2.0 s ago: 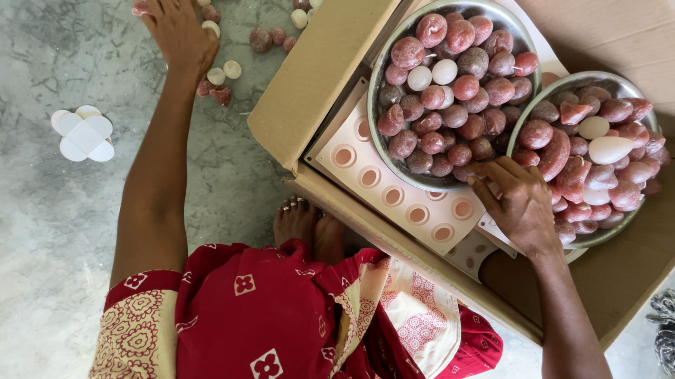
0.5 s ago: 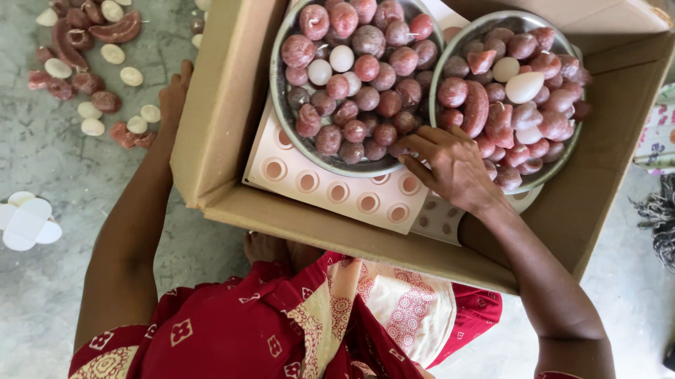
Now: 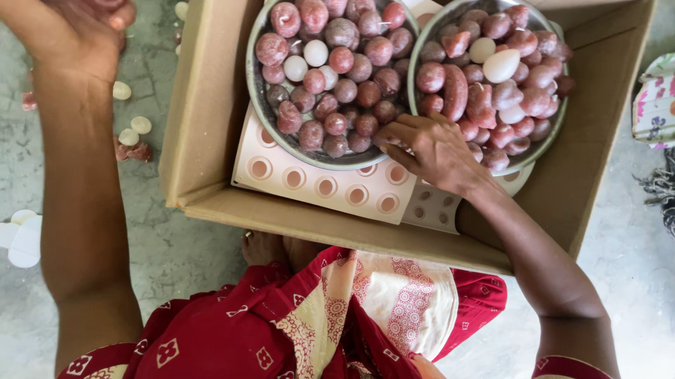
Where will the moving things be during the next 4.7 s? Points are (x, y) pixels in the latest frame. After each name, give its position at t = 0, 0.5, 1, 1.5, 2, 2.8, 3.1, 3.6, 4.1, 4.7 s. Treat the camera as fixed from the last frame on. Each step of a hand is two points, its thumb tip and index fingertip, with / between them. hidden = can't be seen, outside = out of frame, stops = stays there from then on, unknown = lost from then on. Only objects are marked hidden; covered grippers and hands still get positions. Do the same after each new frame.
large dark red dome candle: hidden (374, 82) (370, 112) (373, 109) (360, 111) (393, 146) (405, 159) (417, 157) (452, 130) (443, 136)
small red dome candle: hidden (389, 54) (395, 90) (399, 85) (372, 70) (412, 100) (428, 112) (384, 43) (355, 49) (334, 117)
small red dome candle: hidden (390, 109) (381, 139) (386, 135) (397, 141) (411, 149) (424, 141) (436, 134) (472, 108) (457, 115)
small red dome candle: hidden hidden hidden (412, 94) (420, 86) hidden hidden (413, 125) (451, 101) hidden
left hand: outside (389, 38)/(403, 52) (388, 77)/(407, 90) (392, 81)/(411, 90) (395, 86)/(387, 69) (413, 192)/(439, 163) (419, 130)/(433, 110) (381, 38)/(392, 33) (362, 63)/(366, 38) (327, 131)/(341, 113)
right hand: (386, 149)/(383, 137) (449, 86)/(426, 81) (398, 120)/(391, 101) (400, 118)/(403, 91) (419, 108)/(422, 67) (428, 115)/(393, 109) (442, 106)/(395, 119) (456, 101)/(398, 113) (487, 80)/(454, 97) (461, 89)/(445, 113)

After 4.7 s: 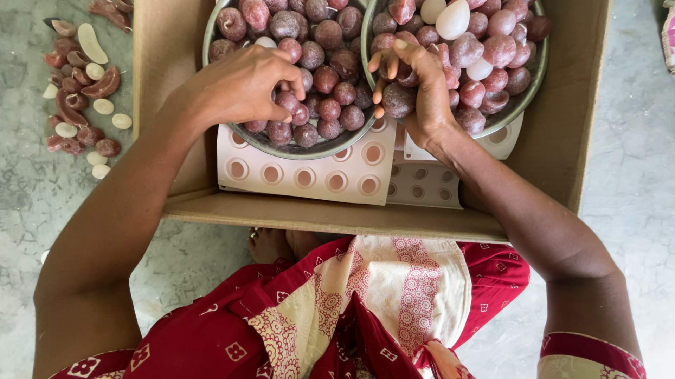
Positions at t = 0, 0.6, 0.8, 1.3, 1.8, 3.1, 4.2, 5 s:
large dark red dome candle: (398, 100) (398, 100) (397, 101) (385, 114) (368, 139) (370, 127) (371, 132) (378, 65)
small red dome candle: (408, 74) (406, 75) (405, 76) (390, 78) (352, 94) hidden hidden hidden
small red dome candle: hidden hidden hidden hidden hidden (356, 93) (337, 104) (300, 49)
left hand: (283, 117)/(294, 96) (263, 116)/(280, 107) (265, 114)/(281, 106) (302, 120)/(293, 98) (353, 107)/(370, 73) (234, 84)/(244, 81) (336, 119)/(344, 91) (310, 62)/(298, 36)
right hand: (404, 43)/(397, 73) (400, 45)/(395, 76) (401, 44)/(394, 77) (411, 36)/(376, 84) (380, 68)/(335, 98) (356, 112)/(340, 82) (342, 98)/(330, 84) (392, 48)/(373, 45)

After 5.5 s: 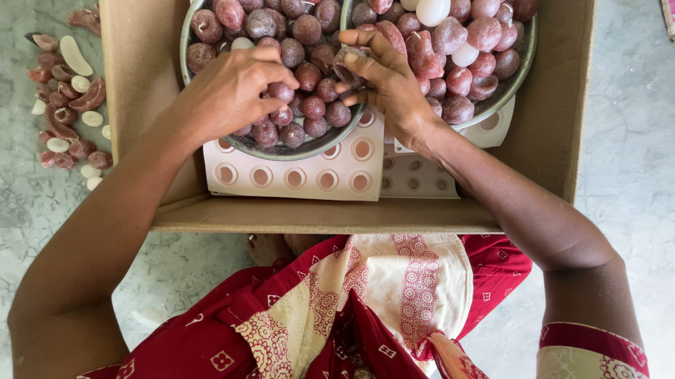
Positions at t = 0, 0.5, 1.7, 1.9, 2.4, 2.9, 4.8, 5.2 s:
large dark red dome candle: (350, 65) (348, 65) (345, 68) (346, 68) (332, 88) (322, 73) hidden outside
small red dome candle: (281, 92) (262, 91) (268, 92) (268, 91) hidden hidden hidden hidden
left hand: (284, 106)/(292, 88) (262, 107)/(269, 91) (266, 104)/(268, 90) (281, 108)/(273, 86) (322, 112)/(320, 66) (319, 100)/(311, 68) unknown
right hand: (353, 58)/(343, 39) (348, 67)/(339, 43) (345, 69)/(337, 46) (344, 68)/(337, 46) (355, 58)/(320, 59) (356, 52)/(319, 49) (347, 137)/(326, 124) (343, 142)/(322, 127)

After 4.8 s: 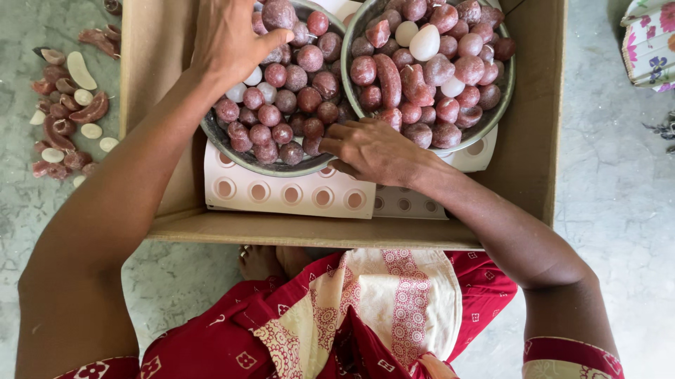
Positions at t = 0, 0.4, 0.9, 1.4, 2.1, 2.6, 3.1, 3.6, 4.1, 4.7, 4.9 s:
large dark red dome candle: hidden (278, 26) (279, 25) (279, 28) (277, 31) (280, 40) stops
right hand: (342, 157)/(323, 144) (339, 161)/(320, 147) (340, 163)/(318, 147) (342, 164)/(325, 145) (331, 174)/(324, 171) (329, 178)/(323, 171) (329, 186)/(322, 176) (332, 181)/(332, 172) (332, 180)/(327, 174) stops

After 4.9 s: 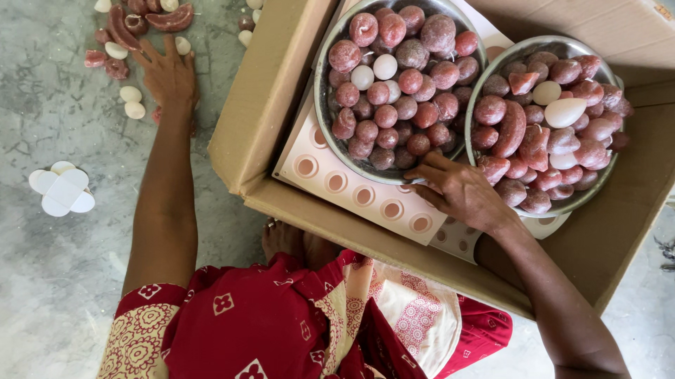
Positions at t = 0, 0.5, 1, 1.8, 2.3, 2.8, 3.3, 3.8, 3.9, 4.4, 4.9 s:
white egg-shaped candle: hidden hidden hidden (566, 138) (518, 151) (491, 101) (457, 116) (454, 112) (461, 114) (475, 121) (475, 121)
white dome candle: hidden hidden hidden (432, 89) (461, 139) (436, 89) (423, 112) (422, 105) (427, 96) (441, 46) (477, 150)
handful of red wedge candles: hidden hidden (339, 21) (426, 115) hidden hidden hidden hidden hidden (412, 75) hidden
left hand: (192, 54)/(170, 38) (156, 25)/(143, 19) outside/(410, 4) (445, 52)/(451, 94) (484, 148)/(499, 120) (447, 105)/(465, 76) (425, 114)/(445, 96) (420, 114)/(436, 96) (430, 108)/(434, 93) (441, 30)/(439, 55) (479, 132)/(460, 145)
right hand: (417, 191)/(412, 175) (417, 192)/(416, 178) (475, 150)/(463, 144) (575, 117)/(529, 100) (510, 132)/(491, 116) (538, 119)/(510, 101) (535, 115)/(508, 105) (540, 116)/(527, 93) (546, 114)/(534, 88) (537, 119)/(517, 100) (474, 154)/(473, 124)

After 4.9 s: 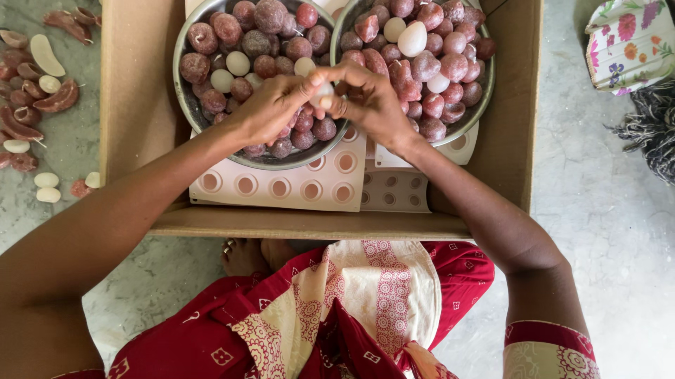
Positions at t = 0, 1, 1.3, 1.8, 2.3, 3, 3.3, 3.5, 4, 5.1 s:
white dome candle: (322, 95) (274, 24) (277, 40) stops
handful of red wedge candles: hidden hidden hidden hidden hidden (280, 91) (287, 98) (289, 99) (296, 102) (312, 92)
left hand: (315, 78)/(326, 99) (268, 44)/(259, 20) (271, 56)/(269, 30) (272, 51)/(267, 33) (270, 50)/(265, 39) (288, 69)/(302, 65) (293, 84)/(312, 70) (295, 88)/(317, 69) (302, 66)/(322, 77) (319, 118)/(328, 76)
right hand: (324, 100)/(314, 74) (355, 52)/(332, 60) (355, 51)/(330, 61) (353, 54)/(330, 62) (355, 55)/(331, 64) (343, 72)/(330, 69) (332, 87)/(325, 72) (329, 92)/(324, 75) (316, 112)/(313, 77) (330, 95)/(327, 95)

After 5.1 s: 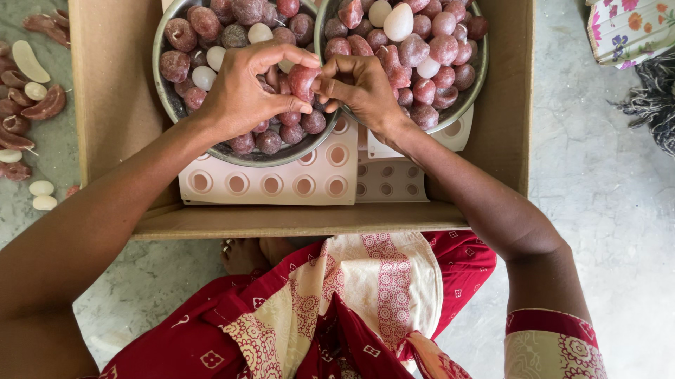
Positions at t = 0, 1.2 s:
handful of red wedge candles: (299, 82) (205, 26)
left hand: (308, 109)/(314, 65) outside/(195, 7)
right hand: (319, 85)/(317, 85) (329, 61)/(325, 56)

